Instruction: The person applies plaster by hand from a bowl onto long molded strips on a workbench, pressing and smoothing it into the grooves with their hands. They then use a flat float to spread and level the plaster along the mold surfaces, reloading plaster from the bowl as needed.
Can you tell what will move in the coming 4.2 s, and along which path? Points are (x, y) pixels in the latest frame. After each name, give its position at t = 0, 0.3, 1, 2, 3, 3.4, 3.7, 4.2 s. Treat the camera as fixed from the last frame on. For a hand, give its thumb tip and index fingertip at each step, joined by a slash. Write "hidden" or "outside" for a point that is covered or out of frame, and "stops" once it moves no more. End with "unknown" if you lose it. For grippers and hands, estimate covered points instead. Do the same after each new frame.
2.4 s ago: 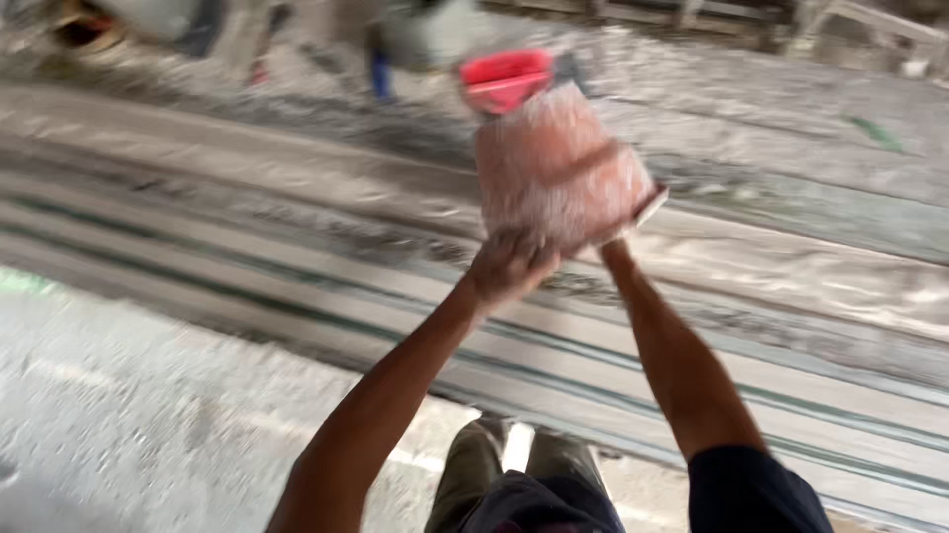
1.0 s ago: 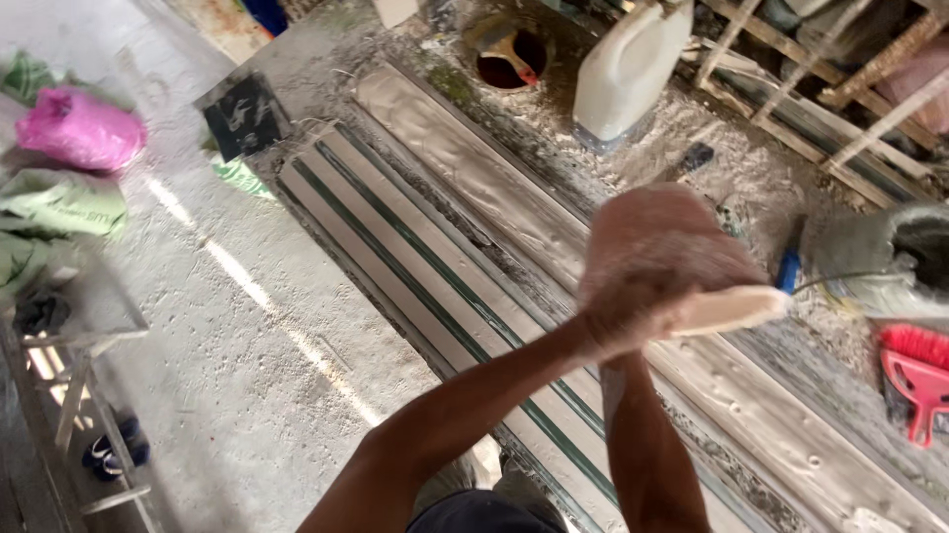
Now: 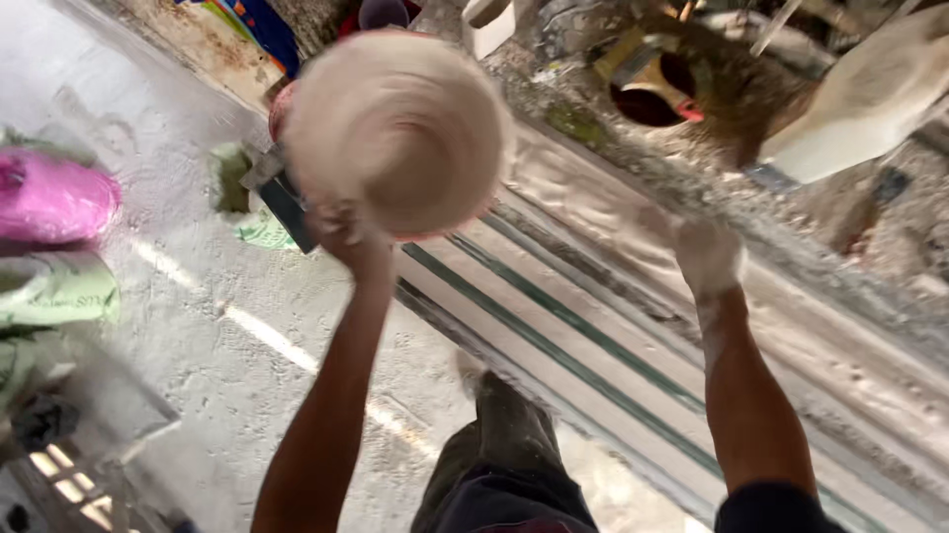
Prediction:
plaster-coated pink bucket: (397, 136) (288, 129) (412, 122) (400, 113) (391, 118) (402, 127) (427, 124) (388, 120)
left hand: (340, 192)/(338, 205) (246, 187)/(239, 195) (356, 112)/(339, 125) (372, 76)/(384, 56) (384, 91)/(397, 64) (408, 109)/(415, 78) (395, 74)/(396, 55) (325, 67)/(344, 64)
right hand: (683, 215)/(689, 215) (572, 145)/(580, 145) (561, 157)/(575, 157) (374, 92)/(384, 74) (397, 134)/(399, 113) (410, 150)/(403, 126) (442, 132)/(436, 140) (698, 220)/(702, 226)

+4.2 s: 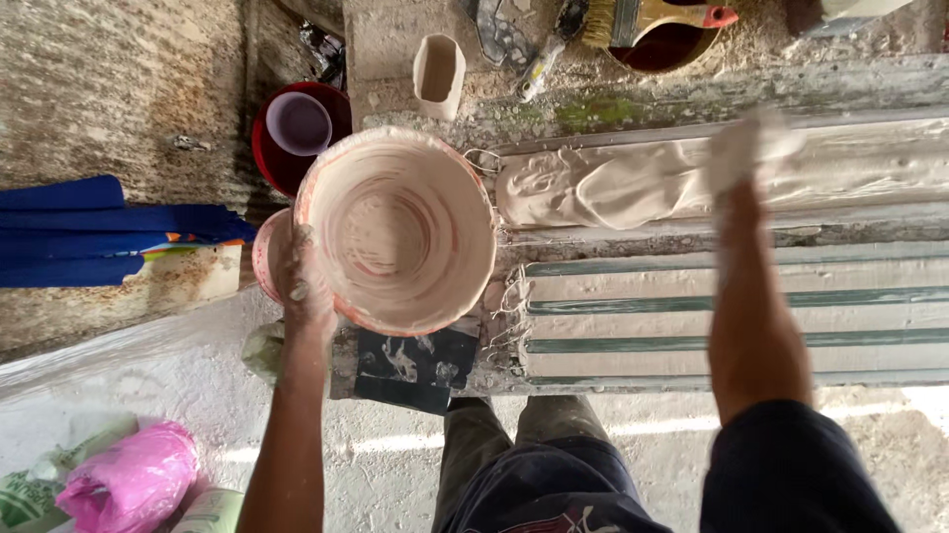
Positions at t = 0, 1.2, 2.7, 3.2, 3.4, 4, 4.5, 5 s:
plaster-coated pink bucket: (394, 231) (389, 238) (360, 253) (392, 235) (399, 239) (377, 244) (292, 33) outside
left hand: (305, 236)/(310, 212) (366, 215)/(367, 186) (305, 295)/(287, 278) (339, 250)/(340, 235) (363, 247)/(359, 233) (331, 292)/(327, 283) (261, 74)/(255, 80) (307, 20)/(325, 60)
right hand: (772, 99)/(773, 100) (393, 208)/(393, 197) (504, 138)/(508, 129) (452, 222)/(440, 214) (465, 228)/(452, 221) (511, 159)/(506, 155) (611, 211)/(617, 234) (627, 230)/(621, 239)

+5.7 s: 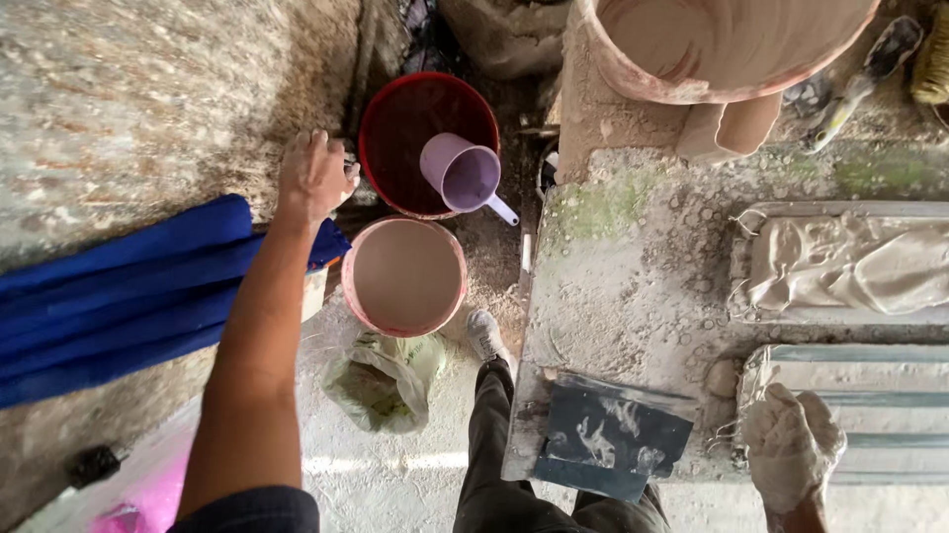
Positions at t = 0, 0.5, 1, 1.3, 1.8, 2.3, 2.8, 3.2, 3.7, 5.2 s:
dark plaster-smeared flat scraper: (615, 434) (615, 434) (615, 434) (615, 434) (599, 436) (755, 382) (799, 216) (803, 212) (825, 243) (845, 204)
left hand: (361, 168)/(335, 145) (334, 107)/(306, 129) (473, 410)/(469, 386) (610, 464)/(607, 474) (609, 438)/(604, 441) (697, 391)/(689, 365) (803, 240)/(739, 220) (823, 225)/(747, 211) (756, 199)/(733, 190) (822, 234)/(783, 201)
right hand: (781, 396)/(786, 423) (787, 433)/(798, 471) (651, 429)/(643, 383) (613, 392)/(637, 341) (635, 410)/(647, 392) (752, 300)/(759, 285) (717, 238)/(704, 215) (728, 219)/(712, 193) (821, 190)/(781, 190) (799, 202)/(791, 190)

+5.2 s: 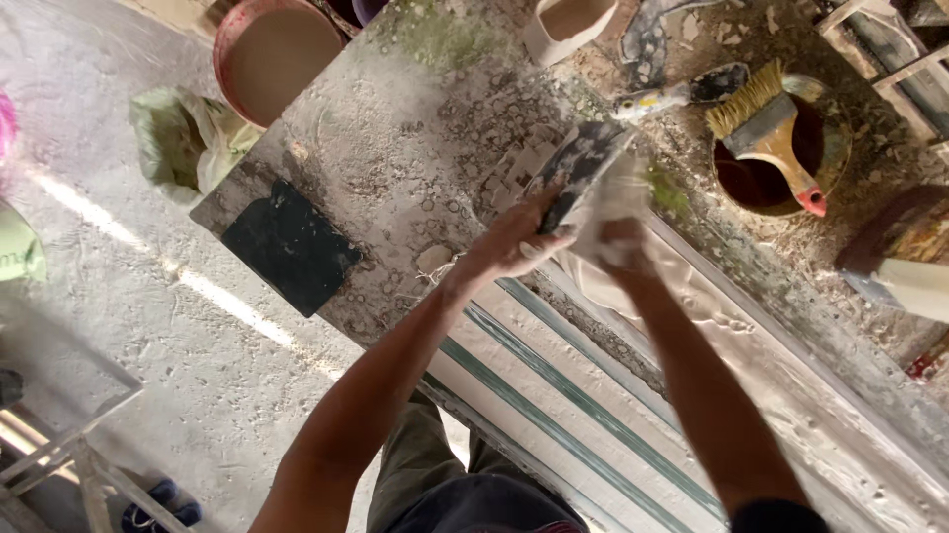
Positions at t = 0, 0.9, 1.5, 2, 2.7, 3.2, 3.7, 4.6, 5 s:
dark plaster-smeared flat scraper: (581, 175) (707, 275) (847, 391) outside outside outside outside outside outside
left hand: (576, 229)/(577, 198) (729, 341)/(688, 279) (891, 471)/(820, 399) outside outside outside outside outside outside
right hand: (575, 186)/(575, 170) (690, 278)/(689, 260) (837, 399)/(828, 376) outside outside outside outside outside outside

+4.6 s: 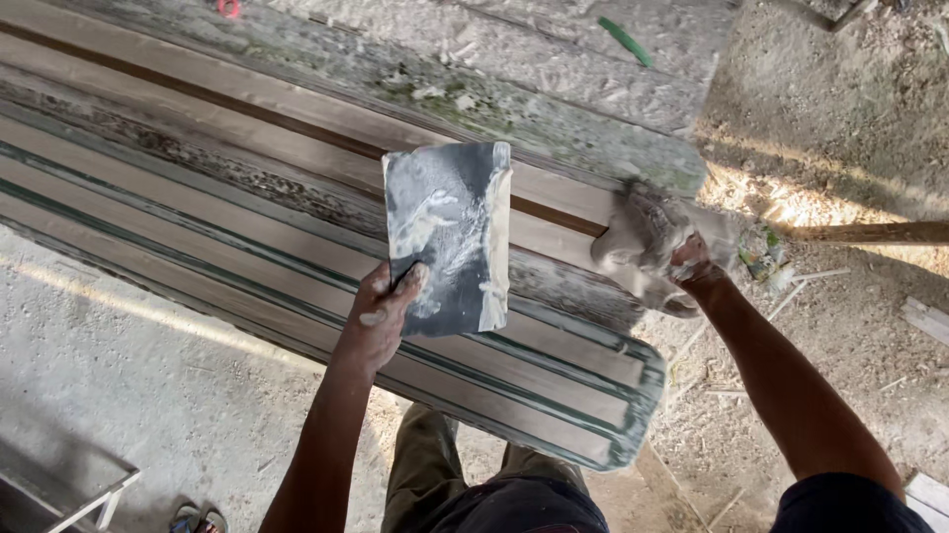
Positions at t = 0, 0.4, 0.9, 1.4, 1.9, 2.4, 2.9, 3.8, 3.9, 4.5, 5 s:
dark plaster-smeared flat scraper: (448, 238) (337, 237) (62, 192) outside outside outside outside (75, 12) (100, 21) (321, 91) (547, 174)
left hand: (415, 283)/(414, 272) (293, 281)/(297, 269) (33, 232)/(41, 213) outside outside outside outside (53, 20)/(99, 29) (90, 35)/(119, 25) (334, 109)/(336, 92) (576, 200)/(539, 171)
right hand: (606, 254)/(632, 201) (446, 189)/(492, 132) (193, 75)/(232, 25) outside outside outside outside (56, 1)/(68, 16) (79, 6)/(90, 20) (292, 65)/(297, 79) (521, 147)/(517, 158)

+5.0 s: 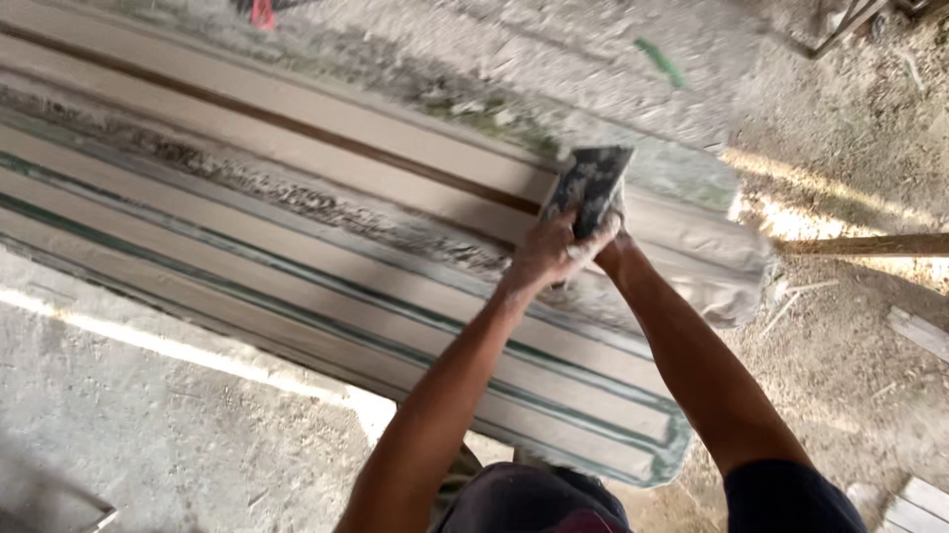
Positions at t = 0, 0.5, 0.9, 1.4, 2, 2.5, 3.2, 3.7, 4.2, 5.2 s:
dark plaster-smeared flat scraper: (587, 195) (739, 265) (783, 277) (681, 261) (105, 227) outside outside outside outside (110, 149)
left hand: (621, 221)/(575, 192) (779, 303)/(719, 263) (838, 321)/(778, 277) (645, 267)/(655, 271) (97, 268)/(92, 260) outside outside outside outside (88, 179)/(118, 158)
right hand: (563, 169)/(558, 179) (729, 254)/(714, 259) (754, 274)/(736, 276) (786, 177)/(760, 180) (228, 64)/(244, 87) outside/(143, 17) outside (4, 27)/outside outside (121, 181)/(128, 139)

